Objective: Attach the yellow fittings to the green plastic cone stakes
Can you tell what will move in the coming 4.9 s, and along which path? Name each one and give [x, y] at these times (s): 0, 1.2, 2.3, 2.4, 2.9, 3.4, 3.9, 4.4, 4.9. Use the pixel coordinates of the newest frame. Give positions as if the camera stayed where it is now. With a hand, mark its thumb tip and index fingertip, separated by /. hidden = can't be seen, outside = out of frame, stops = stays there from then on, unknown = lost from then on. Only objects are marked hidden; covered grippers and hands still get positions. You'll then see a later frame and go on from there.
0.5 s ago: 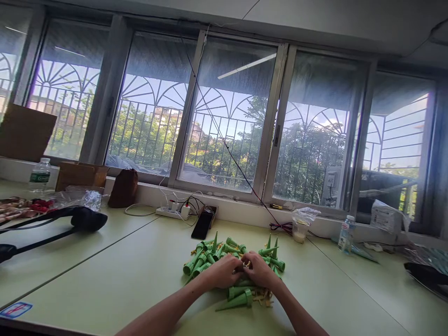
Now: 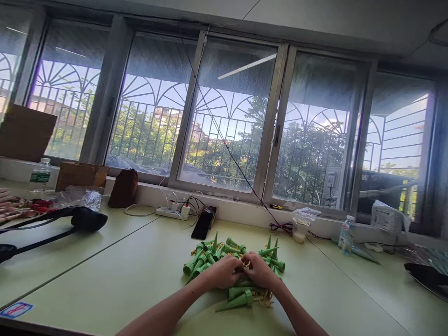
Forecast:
small yellow fitting: [245, 264] [246, 265] [246, 265] [246, 265] [246, 266] [245, 264] [246, 264] [245, 260] [242, 248]
right hand: [245, 268]/[242, 267] [246, 268]/[242, 269] [246, 268]/[242, 268] [246, 268]/[242, 268] [246, 269]/[242, 268] [245, 268]/[242, 268] [246, 267]/[242, 267] [246, 266]/[244, 263] [248, 245]/[248, 241]

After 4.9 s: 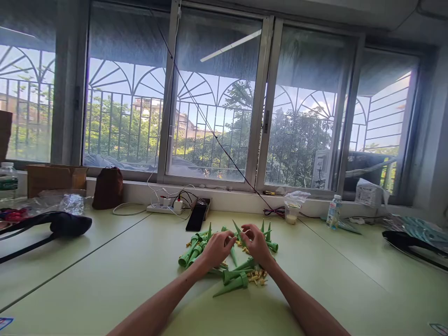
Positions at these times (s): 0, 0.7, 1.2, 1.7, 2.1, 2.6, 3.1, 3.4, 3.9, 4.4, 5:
green plastic cone stake: [239, 233] [228, 230] [220, 221] [224, 223] [225, 223] [225, 224] [223, 224] [226, 227] stops
small yellow fitting: hidden hidden hidden hidden hidden hidden [243, 229] [241, 232] [238, 234] [236, 235] [233, 235]
left hand: [236, 238]/[234, 244] [231, 226]/[227, 233] [226, 220]/[222, 228] [228, 225]/[224, 233] [229, 227]/[224, 235] [230, 226]/[224, 236] [229, 225]/[225, 231] [234, 228]/[229, 234] [234, 230]/[228, 236] [234, 231]/[228, 237] [234, 231]/[231, 235]
right hand: [242, 233]/[241, 229] [233, 243]/[234, 235] [230, 246]/[229, 241] [228, 260]/[222, 263] [233, 259]/[229, 259] [234, 254]/[231, 255] [243, 228]/[242, 232] [244, 227]/[243, 230] [242, 231]/[241, 232] [239, 233]/[238, 235] [236, 236]/[236, 236]

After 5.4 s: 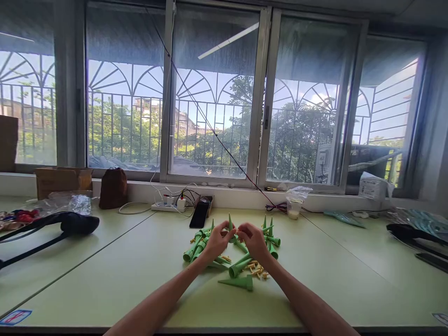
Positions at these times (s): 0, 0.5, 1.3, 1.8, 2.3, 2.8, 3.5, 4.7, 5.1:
green plastic cone stake: [230, 225] [230, 224] [230, 225] [231, 226] [233, 232] [233, 233] [233, 232] stops
left hand: [237, 231]/[236, 231] [237, 228]/[235, 230] [236, 229]/[234, 231] [237, 228]/[233, 235] [236, 242]/[240, 232] [239, 243]/[240, 228] [238, 244]/[239, 224] stops
right hand: [239, 232]/[239, 233] [237, 232]/[237, 235] [238, 237]/[237, 237] [238, 235]/[239, 241] [239, 233]/[241, 243] [238, 234]/[240, 244] [238, 234]/[243, 245] [236, 240]/[238, 248] [236, 240]/[240, 249]

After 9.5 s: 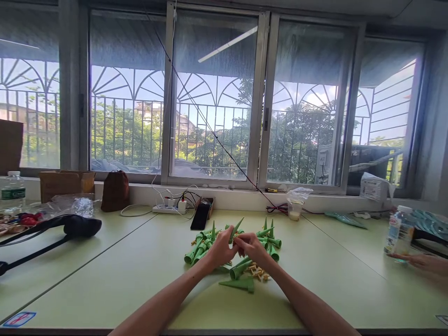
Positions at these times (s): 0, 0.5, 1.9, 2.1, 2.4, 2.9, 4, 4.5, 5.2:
green plastic cone stake: [235, 231] [235, 230] [222, 222] [224, 222] [226, 224] [220, 220] [223, 222] [226, 225] [228, 226]
left hand: [237, 243]/[236, 239] [236, 243]/[236, 239] [232, 224]/[228, 224] [229, 222]/[228, 226] [231, 224]/[230, 230] [225, 218]/[226, 225] [227, 220]/[228, 227] [232, 224]/[230, 233] [234, 228]/[231, 235]
right hand: [233, 237]/[238, 251] [234, 237]/[238, 252] [233, 237]/[232, 243] [227, 247]/[224, 252] [225, 254]/[225, 266] [230, 249]/[229, 258] [234, 253]/[229, 255] [238, 239]/[236, 240] [237, 237]/[233, 236]

